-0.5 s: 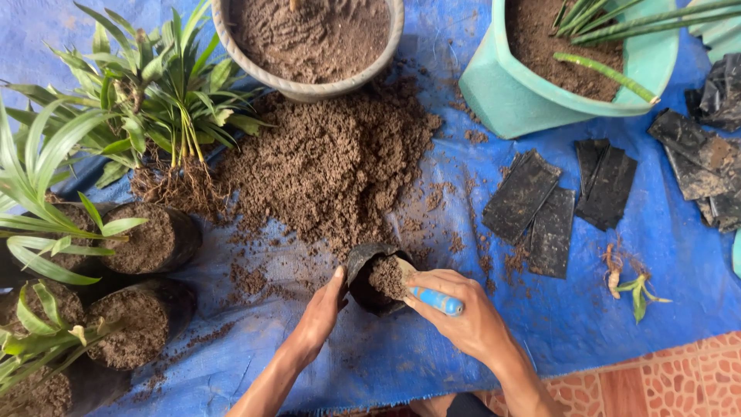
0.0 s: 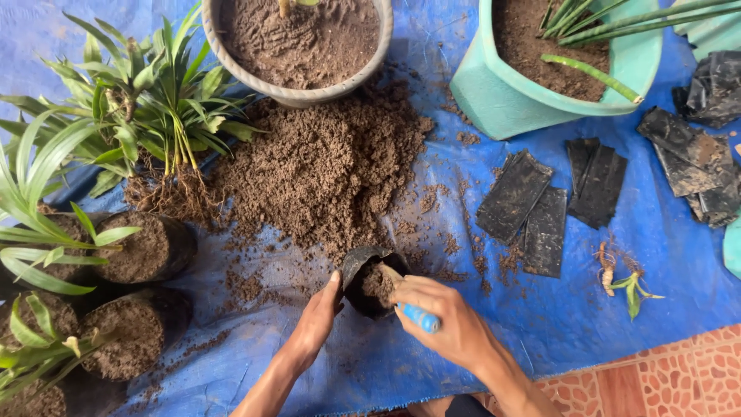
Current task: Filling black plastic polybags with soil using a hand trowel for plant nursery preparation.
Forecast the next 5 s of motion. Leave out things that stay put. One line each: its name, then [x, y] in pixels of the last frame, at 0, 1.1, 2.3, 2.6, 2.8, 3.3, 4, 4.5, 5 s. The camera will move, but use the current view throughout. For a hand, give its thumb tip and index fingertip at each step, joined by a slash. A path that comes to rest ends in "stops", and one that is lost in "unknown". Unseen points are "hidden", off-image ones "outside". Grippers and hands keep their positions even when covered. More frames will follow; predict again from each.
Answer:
hand trowel with blue handle: [404, 303] [421, 299] [411, 291] [413, 296] [416, 293] [415, 293] [411, 292] [403, 297] [423, 283]
left hand: [335, 275]/[339, 276] [332, 275]/[350, 275] [329, 274]/[339, 277] [328, 273]/[340, 276] [327, 272]/[340, 274] [332, 279]/[350, 283] [357, 313]/[359, 332] stops
right hand: [400, 322]/[391, 300] [417, 314]/[409, 296] [403, 301]/[403, 283] [405, 308]/[404, 292] [408, 305]/[407, 288] [411, 307]/[406, 294] [410, 306]/[406, 296] [406, 313]/[396, 301] [422, 300]/[416, 289]

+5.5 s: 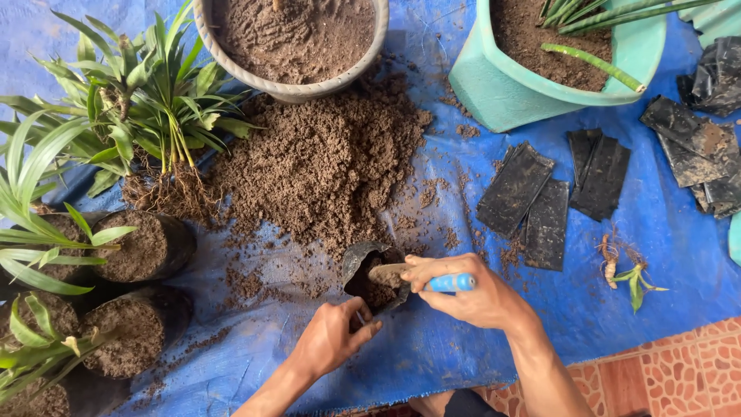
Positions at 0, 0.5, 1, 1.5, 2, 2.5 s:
hand trowel with blue handle: [421, 279] [422, 281] [422, 297] [405, 315] [391, 312] [396, 307]
left hand: [375, 328]/[364, 326] [362, 314]/[364, 308] [374, 293]/[367, 289] [398, 224]/[374, 254] [387, 214]/[400, 244] [340, 232]/[373, 239]
right hand: [427, 303]/[418, 292] [418, 300]/[410, 286] [414, 308]/[414, 292] [406, 331]/[392, 313] [389, 325]/[380, 314] [405, 323]/[383, 306]

